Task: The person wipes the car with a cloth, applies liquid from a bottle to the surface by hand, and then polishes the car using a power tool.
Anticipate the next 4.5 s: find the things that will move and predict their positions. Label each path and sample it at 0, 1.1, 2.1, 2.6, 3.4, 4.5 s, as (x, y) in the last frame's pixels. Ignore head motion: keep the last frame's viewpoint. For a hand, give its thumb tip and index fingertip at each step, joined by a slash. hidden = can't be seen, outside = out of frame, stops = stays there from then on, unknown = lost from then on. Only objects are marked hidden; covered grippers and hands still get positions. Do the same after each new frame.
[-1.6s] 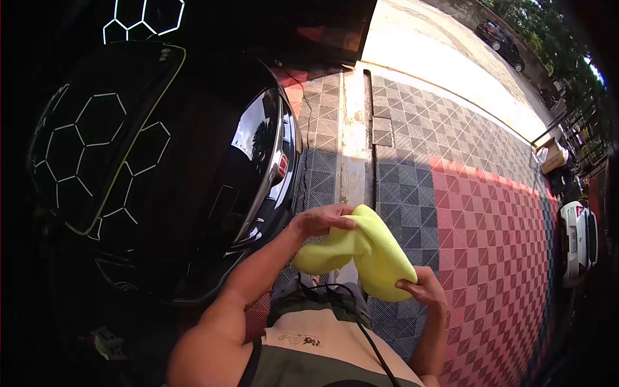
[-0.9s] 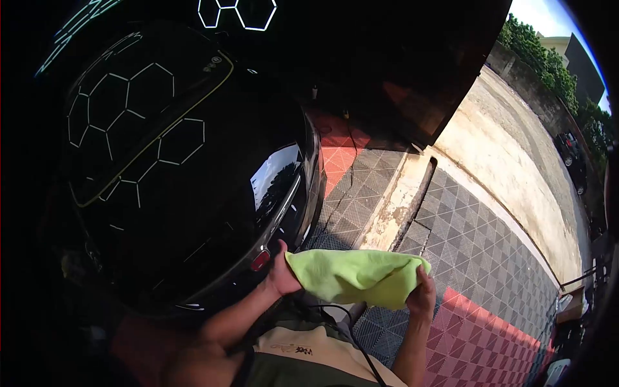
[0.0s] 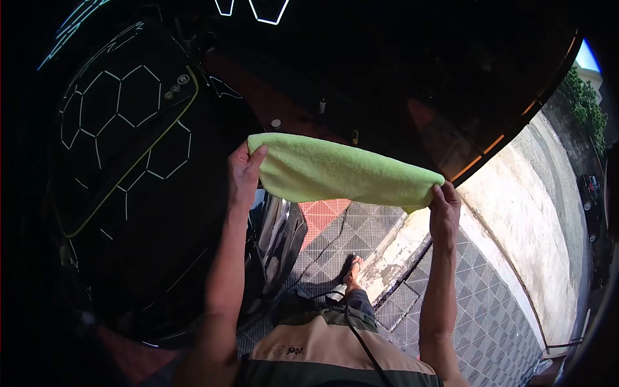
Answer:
yellow-green microfiber cloth: (343, 172) (333, 119) (239, 120) (283, 252) (265, 198) (346, 244)
left hand: (268, 145)/(273, 143) (295, 71)/(305, 68) (371, 215)/(373, 223) (382, 225)/(382, 229) (390, 241)/(389, 242) (391, 237)/(390, 238)
right hand: (438, 186)/(433, 179) (353, 56)/(345, 54) (229, 116)/(228, 112) (289, 247)/(278, 248) (280, 210)/(269, 207) (325, 228)/(325, 235)

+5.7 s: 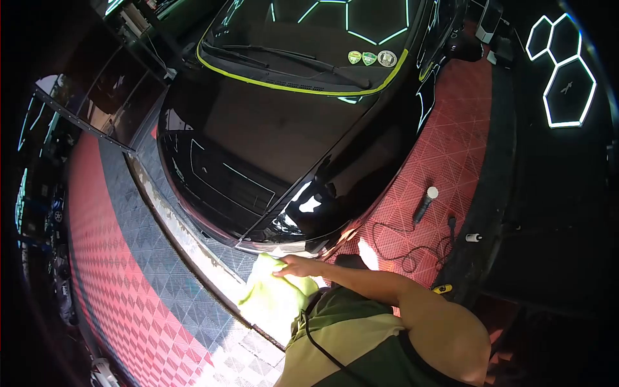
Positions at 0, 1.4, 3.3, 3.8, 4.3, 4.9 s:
yellow-green microfiber cloth: (275, 294) (281, 122) stops
white squeeze bottle: (473, 237) (473, 237) (458, 309) (443, 304) (422, 297) outside
left hand: (295, 337)/(297, 336) (371, 345)/(368, 342) (544, 317)/(553, 286) unknown
right hand: (274, 275)/(272, 272) (416, 343)/(415, 337) (459, 309)/(461, 312) unknown

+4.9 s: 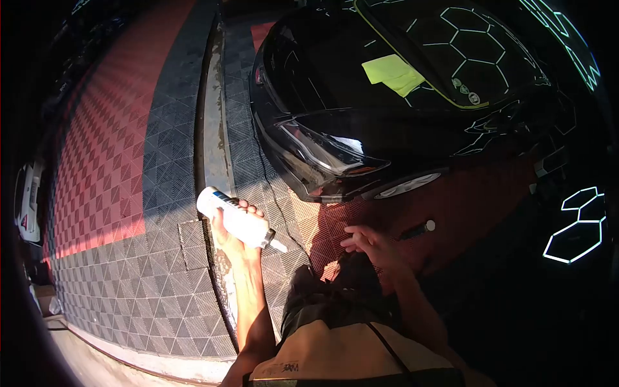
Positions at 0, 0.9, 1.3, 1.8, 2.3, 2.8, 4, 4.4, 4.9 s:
white squeeze bottle: (237, 219) (334, 96) (321, 121) (318, 122) (338, 118) (325, 123) (258, 110) (273, 113) (302, 106)
left hand: (211, 214)/(236, 204) (290, 112)/(315, 108) (291, 118)/(317, 116) (285, 123)/(311, 120) (269, 138)/(289, 139) (247, 166)/(268, 167) (231, 126)/(251, 122) (244, 126)/(266, 121) (240, 153)/(255, 153)
right hand: (356, 233)/(347, 238) (357, 157)/(345, 155) (351, 161)/(338, 156) (345, 165)/(330, 163) (358, 169)/(347, 162) (362, 169)/(379, 156) (293, 160)/(285, 158) (305, 158)/(294, 156) (367, 143)/(377, 136)

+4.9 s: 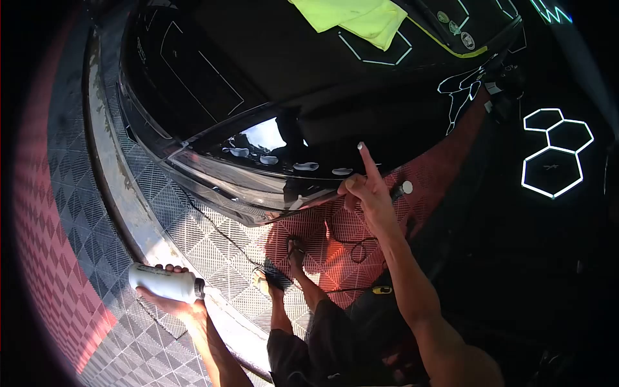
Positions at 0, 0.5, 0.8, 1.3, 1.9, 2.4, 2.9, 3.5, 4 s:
white squeeze bottle: (166, 283) (186, 304) (194, 303) (173, 311) (135, 288) (145, 288) (161, 280) (169, 246) (181, 246)
left hand: (139, 288)/(157, 265) (168, 305)/(188, 286) (166, 308)/(189, 290) (152, 319)/(169, 297) (113, 302)/(126, 272) (122, 299)/(138, 273) (132, 288)/(152, 263) (123, 253)/(162, 222) (140, 252)/(169, 224)
right hand: (351, 182)/(359, 149) (345, 133)/(345, 93) (260, 165)/(248, 120) (198, 213)/(183, 176) (212, 310)/(194, 290) (227, 221)/(239, 183) (298, 178)/(307, 133) (282, 293)/(257, 260) (318, 271)/(301, 232)

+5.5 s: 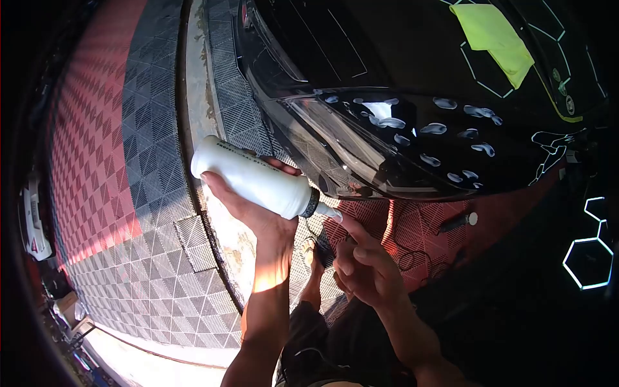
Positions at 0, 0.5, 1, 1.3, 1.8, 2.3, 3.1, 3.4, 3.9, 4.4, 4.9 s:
white squeeze bottle: (254, 179) (235, 197) (253, 271) (249, 267) (248, 267) (307, 263) (466, 292) (470, 291) (465, 291) (458, 290) (449, 294)
left hand: (201, 179)/(252, 156) (194, 199)/(233, 182) (228, 267)/(256, 263) (214, 261)/(242, 252) (220, 260)/(245, 250) (295, 249)/(311, 252) (447, 299)/(439, 307) (419, 306)/(408, 306) (402, 291)/(395, 283) (436, 247)/(433, 240) (454, 230)/(458, 214)
right hand: (360, 247)/(338, 215) (388, 180)/(399, 150) (333, 146)/(343, 102) (316, 139)/(327, 95) (414, 168)/(442, 134) (458, 201)/(473, 171) (462, 298)/(475, 282) (470, 291)/(478, 291) (468, 290)/(469, 297) (460, 290)/(458, 298) (449, 293)/(448, 303)

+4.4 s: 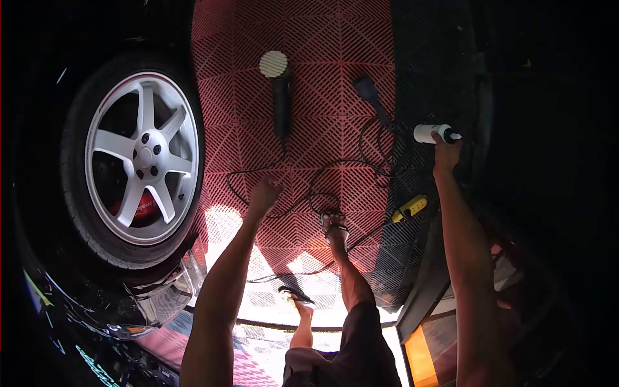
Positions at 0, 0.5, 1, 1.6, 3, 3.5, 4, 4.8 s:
corded electric polisher: (280, 97) (281, 91) (299, 228) hidden hidden outside outside outside
left hand: (283, 187)/(274, 182) (299, 97)/(266, 89) (288, 222)/(305, 223) unknown
right hand: (433, 134)/(454, 137) (434, 141)/(457, 146) (380, 243)/(391, 224) outside unknown

